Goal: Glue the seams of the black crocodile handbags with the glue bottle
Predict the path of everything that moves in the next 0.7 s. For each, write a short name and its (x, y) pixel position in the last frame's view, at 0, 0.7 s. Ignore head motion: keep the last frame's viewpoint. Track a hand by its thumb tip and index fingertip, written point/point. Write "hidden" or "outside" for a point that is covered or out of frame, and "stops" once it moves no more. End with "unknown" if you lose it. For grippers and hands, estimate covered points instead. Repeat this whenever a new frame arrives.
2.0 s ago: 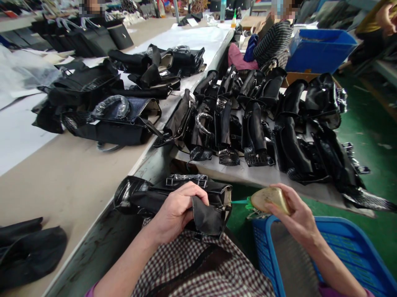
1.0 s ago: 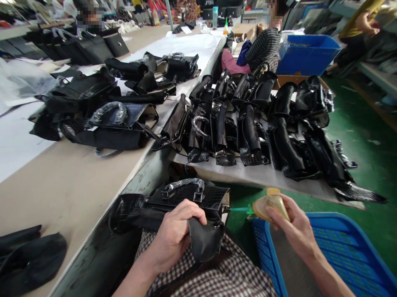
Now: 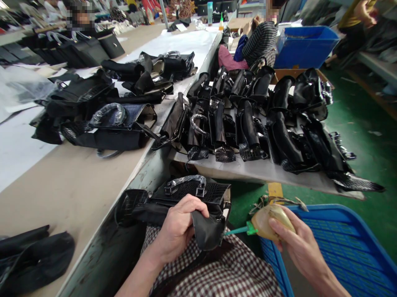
yellow glue bottle with green nozzle: (272, 222) (270, 209)
right hand: (270, 218)/(267, 211) (268, 208)/(272, 202)

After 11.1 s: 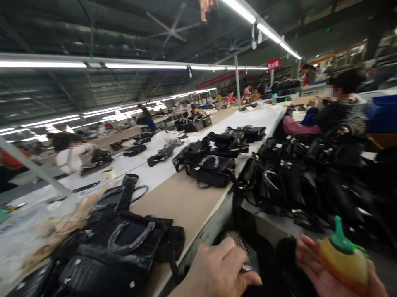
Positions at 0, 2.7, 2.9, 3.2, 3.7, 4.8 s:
black crocodile handbag: (264, 268) (279, 268) (276, 261) (282, 261) stops
left hand: (260, 283)/(240, 270) (287, 229)/(288, 228) (292, 224)/(288, 226) (301, 227)/(299, 231) stops

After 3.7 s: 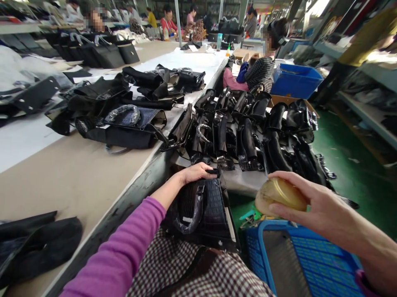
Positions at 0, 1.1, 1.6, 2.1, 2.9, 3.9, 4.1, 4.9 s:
yellow glue bottle with green nozzle: (281, 198) (275, 200) (281, 216) (286, 222) (307, 242) (271, 216) (270, 216) (270, 220)
black crocodile handbag: (202, 210) (201, 212) (202, 210) (202, 209) (201, 215) (193, 203) stops
left hand: (219, 179)/(219, 180) (219, 179)/(218, 180) (220, 178)/(218, 180) (219, 179)/(218, 180) (216, 190)/(214, 198) (212, 180)/(210, 184) stops
right hand: (267, 201)/(267, 181) (272, 202)/(273, 185) (276, 219)/(271, 199) (280, 225)/(276, 204) (311, 239)/(300, 225) (266, 223)/(277, 204) (265, 223)/(275, 202) (265, 225)/(271, 206)

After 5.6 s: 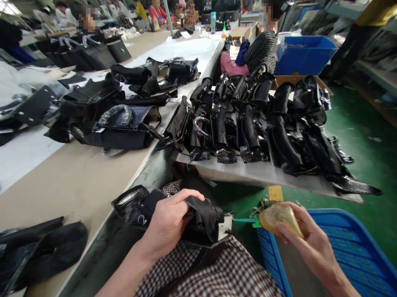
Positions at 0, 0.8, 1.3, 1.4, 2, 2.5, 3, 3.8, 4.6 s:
yellow glue bottle with green nozzle: (280, 219) (274, 211) (276, 213) (276, 213) (275, 221) (284, 219) (282, 234) (288, 258) (287, 246)
black crocodile handbag: (174, 216) (172, 227) (173, 227) (173, 228) (172, 230) (171, 231) (171, 239) (174, 240) (175, 239)
left hand: (193, 207)/(204, 205) (194, 227)/(205, 226) (193, 228)/(205, 227) (194, 229)/(206, 228) (195, 230)/(206, 228) (193, 229)/(204, 227) (197, 241)/(208, 240) stops
right hand: (279, 221)/(281, 206) (271, 211)/(276, 200) (275, 211)/(277, 204) (275, 214)/(277, 206) (274, 218)/(274, 209) (284, 218)/(281, 210) (279, 231)/(283, 223) (285, 253)/(282, 240) (284, 243)/(288, 232)

